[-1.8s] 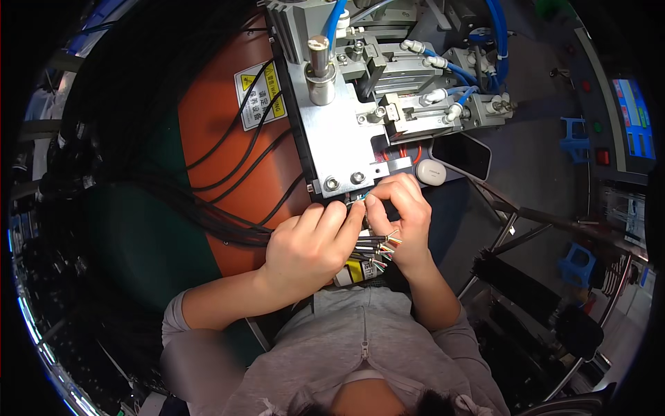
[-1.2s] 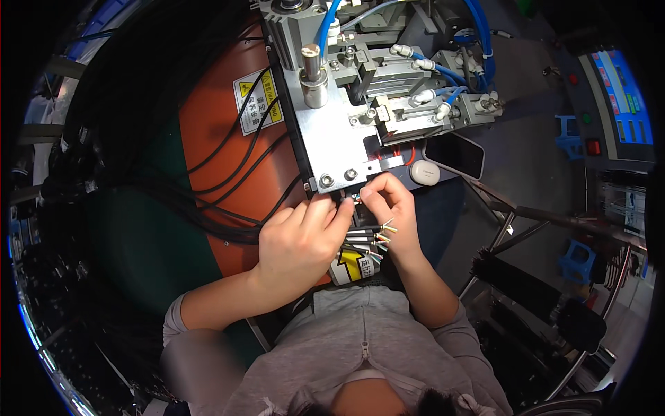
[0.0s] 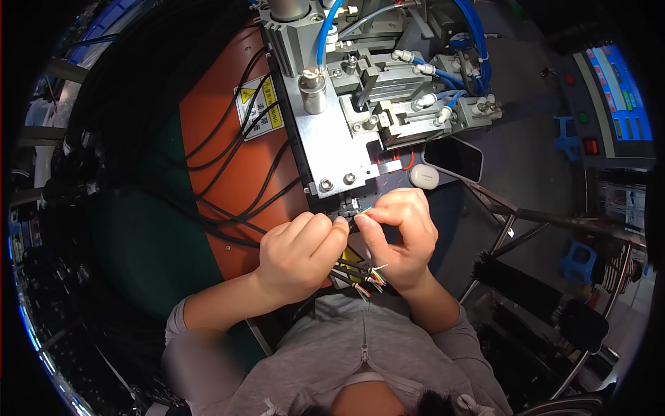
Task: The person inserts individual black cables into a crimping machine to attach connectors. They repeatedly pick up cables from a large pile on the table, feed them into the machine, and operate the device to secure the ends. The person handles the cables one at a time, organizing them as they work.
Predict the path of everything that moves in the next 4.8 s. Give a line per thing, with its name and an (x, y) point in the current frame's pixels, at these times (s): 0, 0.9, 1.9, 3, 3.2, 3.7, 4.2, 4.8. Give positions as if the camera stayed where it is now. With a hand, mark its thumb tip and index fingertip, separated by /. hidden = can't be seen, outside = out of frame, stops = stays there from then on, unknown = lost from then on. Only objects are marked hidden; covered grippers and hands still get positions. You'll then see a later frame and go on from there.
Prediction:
left hand: (341, 231)/(339, 225) (335, 227)/(353, 206) (354, 238)/(352, 215) (335, 235)/(355, 208) (333, 233)/(352, 208) (336, 225)/(345, 208) (322, 225)/(327, 210) (344, 230)/(341, 219)
right hand: (358, 215)/(373, 214) (366, 200)/(369, 202) (366, 226)/(374, 211) (370, 199)/(372, 198) (368, 206)/(374, 207) (363, 200)/(365, 205) (370, 252)/(369, 238) (356, 220)/(365, 207)

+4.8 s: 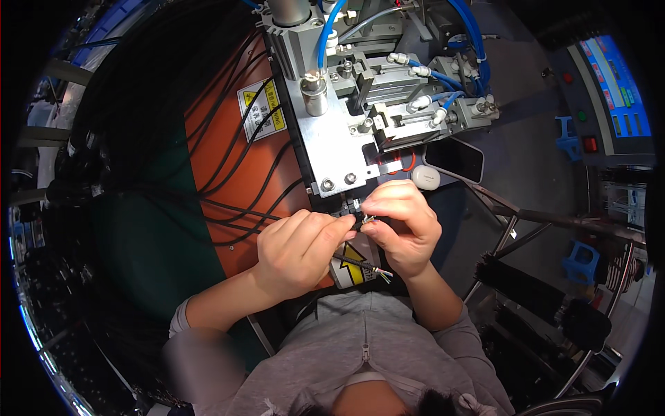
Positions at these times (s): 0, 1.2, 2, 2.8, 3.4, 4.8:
handful of black cables with stripped ends: (245, 223) (257, 236) (248, 229) (251, 237) (256, 245) hidden
left hand: (346, 230)/(343, 219) (340, 227)/(355, 208) (327, 229)/(332, 208) (350, 233)/(344, 227) (341, 233)/(353, 212) (262, 92)/(253, 91)
right hand: (358, 220)/(367, 207) (368, 201)/(373, 202) (369, 260)/(374, 246) (357, 215)/(367, 209) (370, 203)/(375, 201) (334, 274)/(338, 278)

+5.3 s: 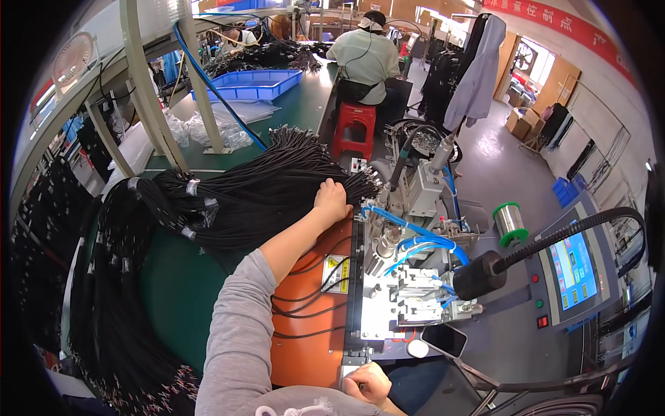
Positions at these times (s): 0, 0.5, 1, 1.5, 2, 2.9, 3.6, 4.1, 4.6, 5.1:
black cable bundle with metal connectors: (296, 208) (303, 204) (308, 180) (194, 189) (196, 191) (206, 209) (173, 209) (175, 208) (173, 213) (166, 212)
left hand: (349, 209)/(335, 192) (343, 211)/(337, 199) (339, 163)/(336, 152) (253, 199)/(246, 191) (270, 203)/(253, 180) (287, 221)/(265, 186) (295, 234)/(280, 197) (297, 238)/(282, 199) (306, 248)/(292, 213) (310, 250)/(294, 212)
right hand: (345, 377)/(351, 378) (349, 374)/(353, 376) (350, 375)/(355, 377) (351, 377)/(355, 377) (358, 386)/(367, 392) (299, 276)/(299, 263) (222, 160)/(237, 165) (225, 146)/(241, 155) (218, 139)/(231, 157) (207, 154)/(229, 165)

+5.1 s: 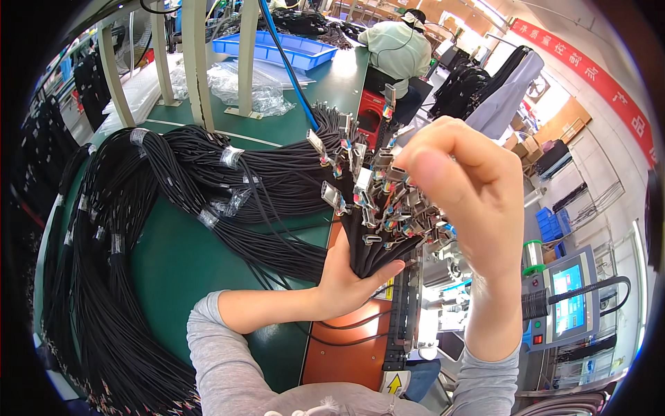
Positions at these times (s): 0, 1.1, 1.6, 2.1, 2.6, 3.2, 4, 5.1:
black cable bundle with metal connectors: (369, 250) (372, 257) (371, 257) (325, 238) (320, 240) (319, 241) (320, 245) (319, 169)
left hand: (401, 265)/(379, 219) (400, 275)/(383, 238) (396, 281)/(381, 244) (373, 250)/(364, 238) (369, 247)/(363, 238) (367, 246)/(365, 236) (367, 250)/(366, 238) (401, 62)/(387, 21)
right hand: (410, 156)/(407, 173) (427, 130)/(425, 135) (445, 125)/(414, 140) (422, 179)/(415, 177) (406, 171)/(417, 190) (404, 188)/(412, 197) (392, 183)/(399, 186) (486, 375)/(493, 374)

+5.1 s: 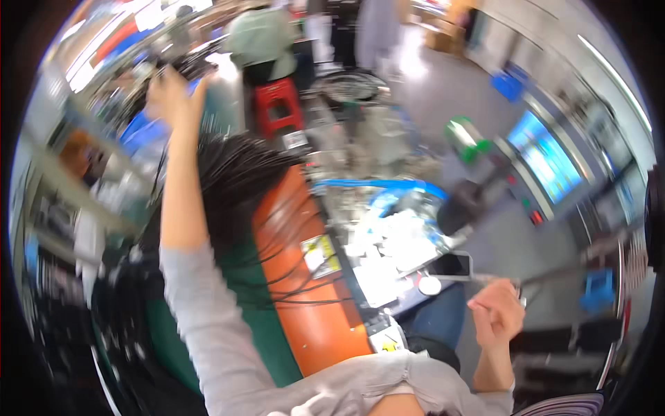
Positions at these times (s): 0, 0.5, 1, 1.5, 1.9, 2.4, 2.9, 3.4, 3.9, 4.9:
tied black cable bundle with stripped ends: hidden (599, 336) (590, 332) hidden hidden hidden outside (180, 314) (195, 311) (159, 383)
left hand: (205, 79)/(167, 65) (216, 148)/(211, 136) (205, 137)/(196, 123) unknown
right hand: (471, 303)/(476, 302) (533, 325)/(534, 324) (605, 316)/(604, 327) unknown

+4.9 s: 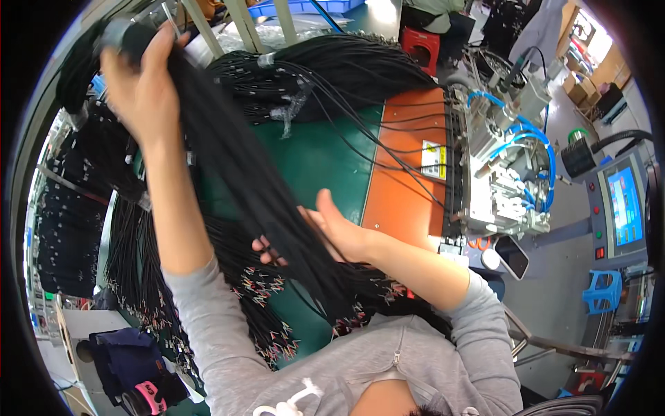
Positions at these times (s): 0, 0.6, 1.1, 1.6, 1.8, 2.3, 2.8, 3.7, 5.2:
tied black cable bundle with stripped ends: (223, 140) (321, 112) (335, 113) (315, 127) (305, 130) (305, 140) (305, 134) (312, 137) (318, 130)
left hand: (165, 31)/(153, 32) (227, 156)/(191, 136) (116, 132)/(108, 116) (310, 133)/(338, 138) (314, 137)/(324, 140) (312, 147)/(314, 150) (305, 151)/(306, 151) (308, 239)/(308, 234) (405, 243)/(441, 218)
right hand: (295, 210)/(267, 218) (358, 173)/(348, 175) (377, 184)/(371, 197) (348, 212)/(330, 220) (329, 199)/(324, 196) (316, 169)/(311, 172) (322, 166)/(325, 161) (424, 287)/(412, 279) (434, 249)/(409, 247)

